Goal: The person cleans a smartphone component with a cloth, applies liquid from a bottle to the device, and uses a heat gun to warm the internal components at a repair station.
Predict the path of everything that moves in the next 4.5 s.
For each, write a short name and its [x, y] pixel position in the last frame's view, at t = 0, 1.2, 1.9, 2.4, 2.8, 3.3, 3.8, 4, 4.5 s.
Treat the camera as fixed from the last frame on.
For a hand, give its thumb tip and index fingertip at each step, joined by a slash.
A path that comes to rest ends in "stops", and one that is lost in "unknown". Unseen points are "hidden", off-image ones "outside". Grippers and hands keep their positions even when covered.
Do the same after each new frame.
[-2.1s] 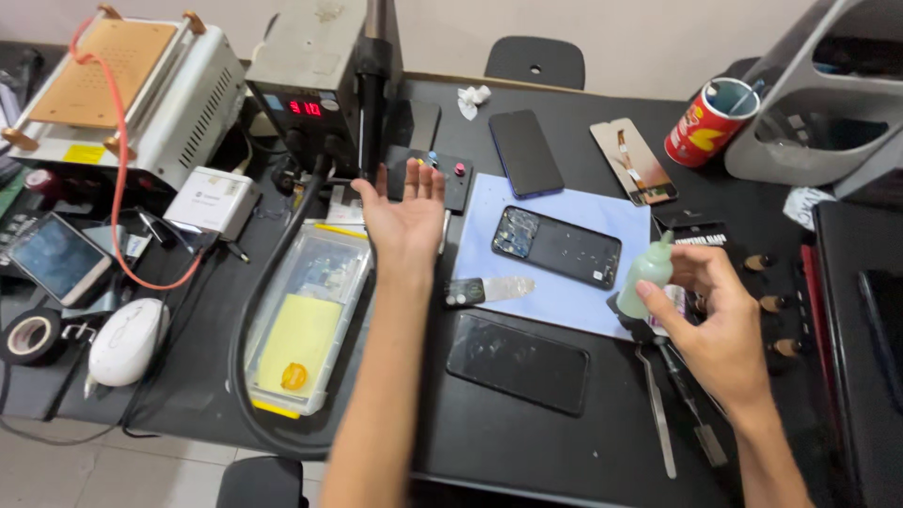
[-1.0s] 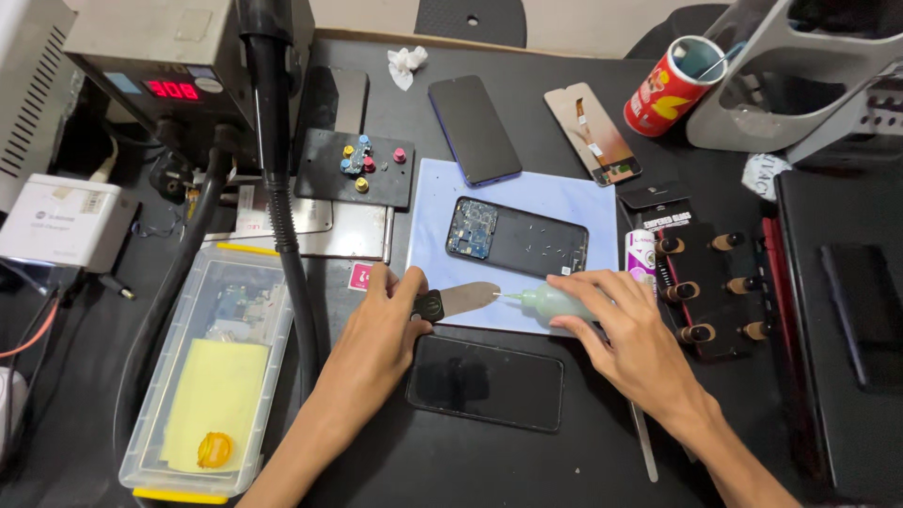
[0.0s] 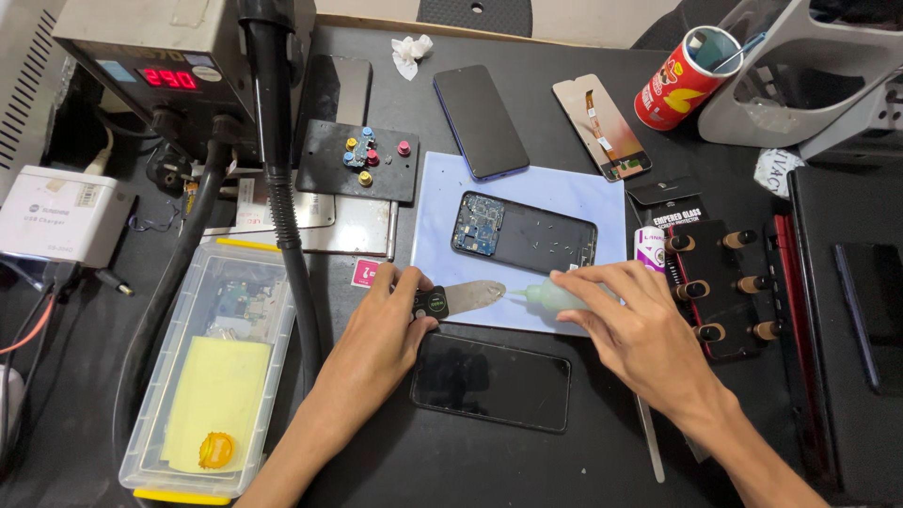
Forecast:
green squeeze bottle: [555, 296] [609, 188] stops
crumpled white tissue: [411, 55] [411, 55] [403, 50] [467, 220] [508, 304] [479, 302] [491, 310] [493, 312] [536, 314]
right hand: [564, 321]/[557, 275] [613, 167]/[685, 83] [411, 58]/[400, 56] [490, 225]/[486, 217] [521, 302]/[516, 293] [505, 325]/[485, 309] [514, 330]/[492, 314] [518, 330]/[496, 316] [565, 329]/[539, 317]

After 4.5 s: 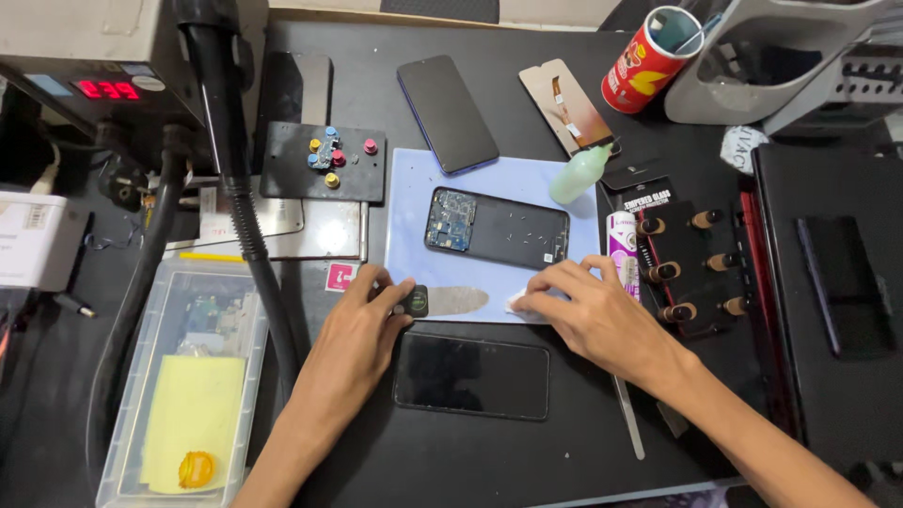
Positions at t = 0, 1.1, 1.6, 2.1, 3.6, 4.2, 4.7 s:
metal pry tool with black handle: [439, 301] [441, 303] [435, 301] [438, 301] [458, 307] [468, 322] [479, 331]
crumpled white tissue: [516, 301] [533, 309] [467, 308] [485, 307] [541, 284] stops
small razor blade: [672, 419] [672, 419] [672, 419] [672, 419] [672, 419] [696, 415] [707, 399]
left hand: [409, 314]/[411, 283] [407, 317]/[411, 284] [403, 316]/[407, 281] [403, 318]/[409, 280] [441, 331]/[432, 292] [455, 352]/[438, 314] [474, 362]/[448, 335]
right hand: [546, 314]/[520, 304] [558, 318]/[534, 308] [504, 319]/[475, 308] [516, 319]/[491, 308] [689, 346]/[687, 330] [695, 441]/[710, 411] [711, 422]/[720, 387]

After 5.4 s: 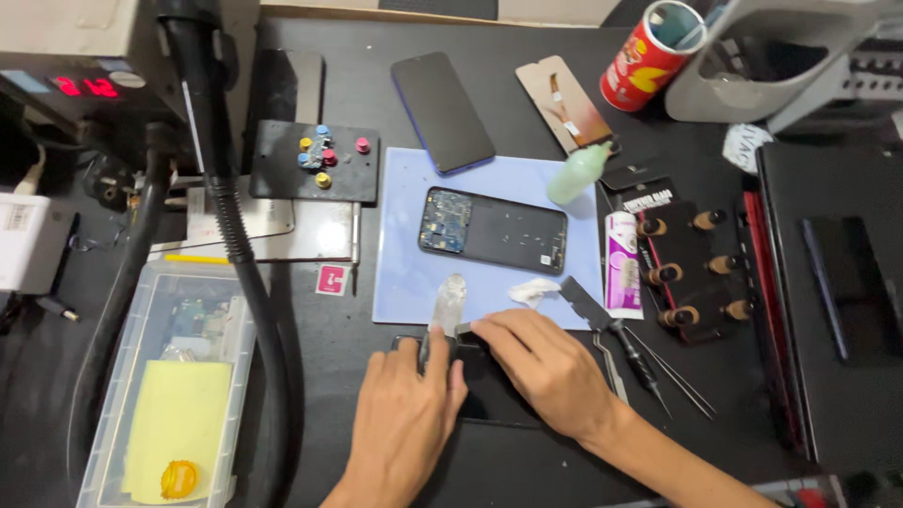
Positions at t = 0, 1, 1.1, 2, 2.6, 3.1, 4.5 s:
small razor blade: [467, 329] [464, 317] [463, 326] [460, 318] [465, 301] [459, 316] [463, 311]
left hand: [458, 368]/[435, 333] [459, 371]/[438, 346] [459, 371]/[438, 346] [459, 370]/[438, 343] [458, 370]/[440, 345] [460, 370]/[439, 347] [458, 372]/[438, 354]
right hand: [499, 354]/[483, 322] [490, 358]/[470, 321] [491, 358]/[471, 321] [488, 348]/[469, 318] [498, 341]/[475, 313] [490, 342]/[474, 313] [492, 335]/[476, 309]

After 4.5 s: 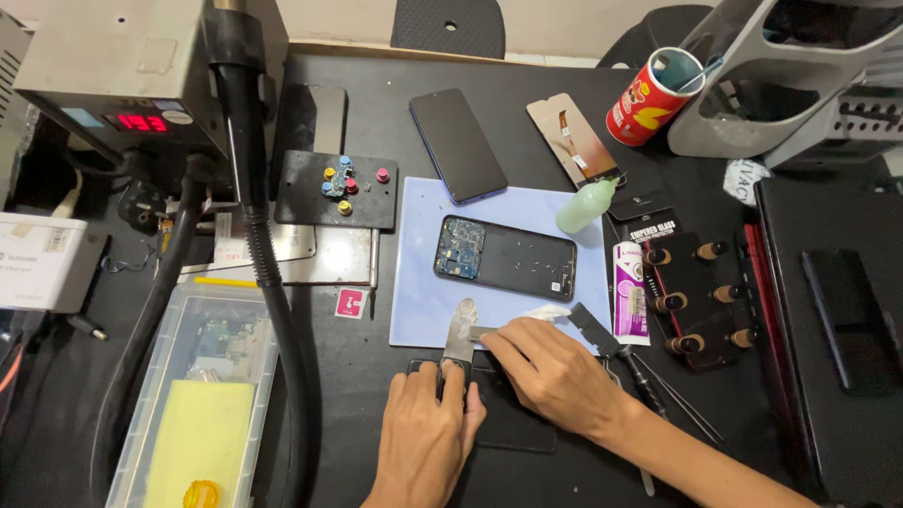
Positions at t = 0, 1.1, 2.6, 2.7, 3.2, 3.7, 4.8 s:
metal pry tool with black handle: [459, 343] [438, 315] [454, 297] [451, 294] stops
small razor blade: [481, 333] [507, 310] [460, 322] stops
left hand: [474, 392]/[455, 374] [411, 291]/[412, 257] [447, 277]/[435, 254] [445, 273]/[433, 252] [440, 266]/[431, 247] stops
right hand: [508, 357]/[492, 331] [517, 311]/[508, 301] [474, 324]/[461, 320] [474, 318]/[461, 312] [478, 313]/[456, 308] [478, 317]/[462, 316] [474, 320]/[456, 313]

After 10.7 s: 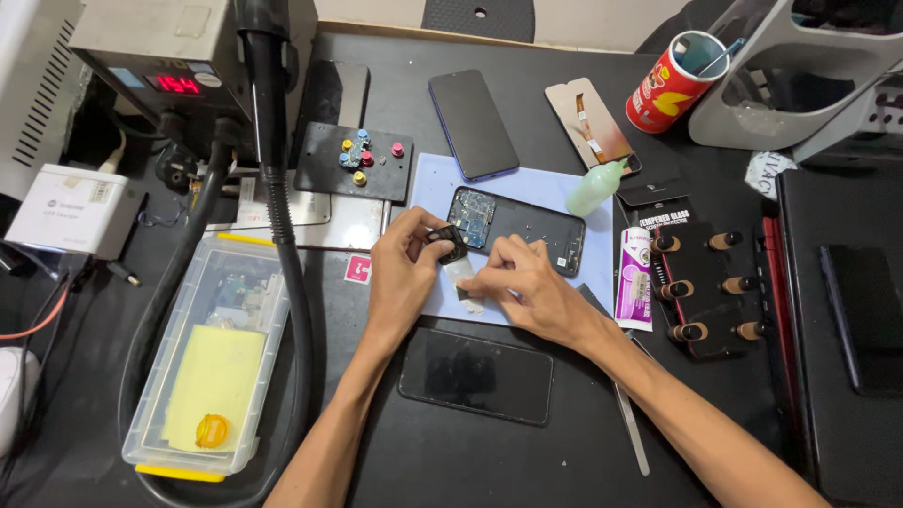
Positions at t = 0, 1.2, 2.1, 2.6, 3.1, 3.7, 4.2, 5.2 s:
metal pry tool with black handle: [457, 267] [460, 266] [457, 268] [458, 268] [458, 266] [458, 266] [460, 264] [442, 240]
small razor blade: [464, 292] [472, 296] [472, 299] [471, 299] [471, 302] [470, 302] [472, 302] [485, 298]
left hand: [448, 244]/[442, 232] [449, 245]/[442, 232] [448, 244]/[442, 232] [447, 245]/[443, 234] [446, 245]/[442, 233] [447, 245]/[442, 234] [447, 244]/[444, 232] [415, 233]/[401, 225]

